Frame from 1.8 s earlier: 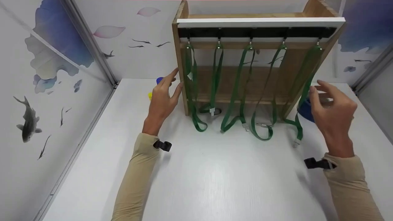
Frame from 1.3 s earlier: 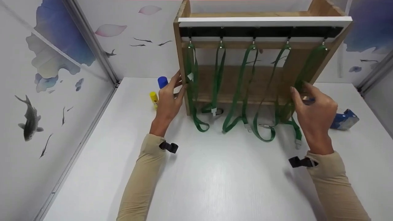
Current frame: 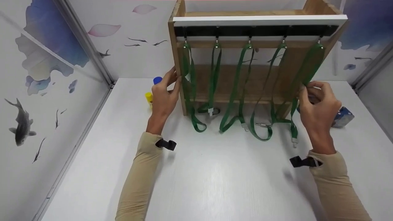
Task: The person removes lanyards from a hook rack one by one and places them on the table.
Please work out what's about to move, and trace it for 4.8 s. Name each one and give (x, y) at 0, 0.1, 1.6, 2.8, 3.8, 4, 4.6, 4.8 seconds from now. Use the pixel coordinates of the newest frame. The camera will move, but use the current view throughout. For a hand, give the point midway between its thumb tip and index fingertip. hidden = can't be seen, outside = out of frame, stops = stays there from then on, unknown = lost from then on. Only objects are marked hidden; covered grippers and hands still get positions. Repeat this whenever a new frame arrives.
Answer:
green lanyard: (303, 87) (301, 87) (295, 90) (297, 99) (322, 107) (315, 113) (307, 136) (302, 137)
right hand: (306, 85) (303, 85) (296, 86) (325, 76) (350, 82) (336, 93) (307, 120) (298, 129)

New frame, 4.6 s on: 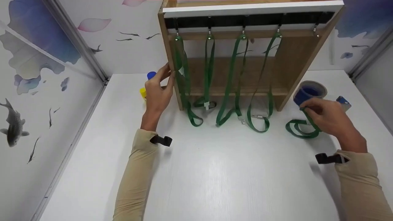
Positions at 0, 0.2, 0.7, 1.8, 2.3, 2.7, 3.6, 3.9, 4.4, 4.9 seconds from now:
green lanyard: (265, 86) (265, 86) (265, 86) (265, 86) (265, 86) (265, 86) (269, 78) (263, 101) (262, 103) (261, 119)
right hand: (303, 111) (295, 120) (293, 128) (300, 119) (293, 95) (267, 83) (278, 76) (277, 78) (271, 84) (263, 101)

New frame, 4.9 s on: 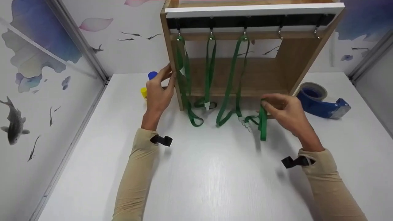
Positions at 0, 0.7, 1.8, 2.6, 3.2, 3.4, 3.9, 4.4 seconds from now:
green lanyard: (262, 120) (254, 128) (269, 124) (264, 124) (270, 129) stops
right hand: (263, 102) (257, 114) (273, 125) (266, 125) (273, 118) (288, 104) (307, 79) (300, 79)

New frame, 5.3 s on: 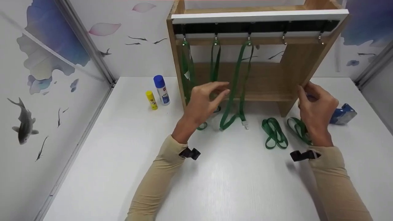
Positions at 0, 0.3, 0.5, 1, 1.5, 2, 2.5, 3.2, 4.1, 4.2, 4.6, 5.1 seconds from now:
green lanyard: (239, 88) (241, 88) (243, 87) (247, 87) (252, 81) (252, 99) (248, 109) (236, 133) (230, 139) (231, 139) (235, 139) (241, 135)
left hand: (230, 90) (242, 90) (245, 92) (251, 89) (257, 81) (260, 88) (258, 92) (242, 117) (243, 130) (243, 128) (241, 134) (245, 126)

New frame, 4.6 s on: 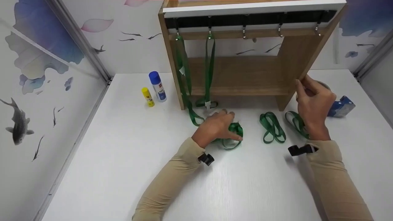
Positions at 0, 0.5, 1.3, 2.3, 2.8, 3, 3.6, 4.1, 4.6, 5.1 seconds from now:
green lanyard: (232, 134) (239, 130) (239, 126) stops
green lanyard: (209, 74) (209, 74) (209, 74) (213, 75) (214, 75) (213, 74) (218, 94) (213, 98) (213, 104) (214, 115)
left hand: (239, 129) (243, 121) (246, 98) (216, 70) (217, 74) (217, 72) (221, 72) (215, 72) (219, 81) (224, 99)

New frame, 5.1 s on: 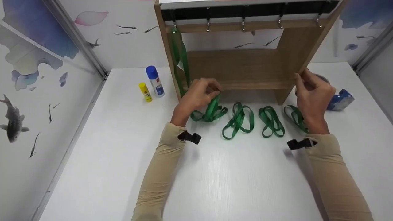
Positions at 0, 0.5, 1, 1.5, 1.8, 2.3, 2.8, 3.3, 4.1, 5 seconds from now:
green lanyard: (213, 110) (217, 119) (216, 116) (219, 113) (221, 114) (221, 116) (219, 112) stops
left hand: (223, 93) (228, 110) (225, 109) (223, 109) (225, 107) (224, 111) (219, 105) (225, 79) (190, 65) (188, 73)

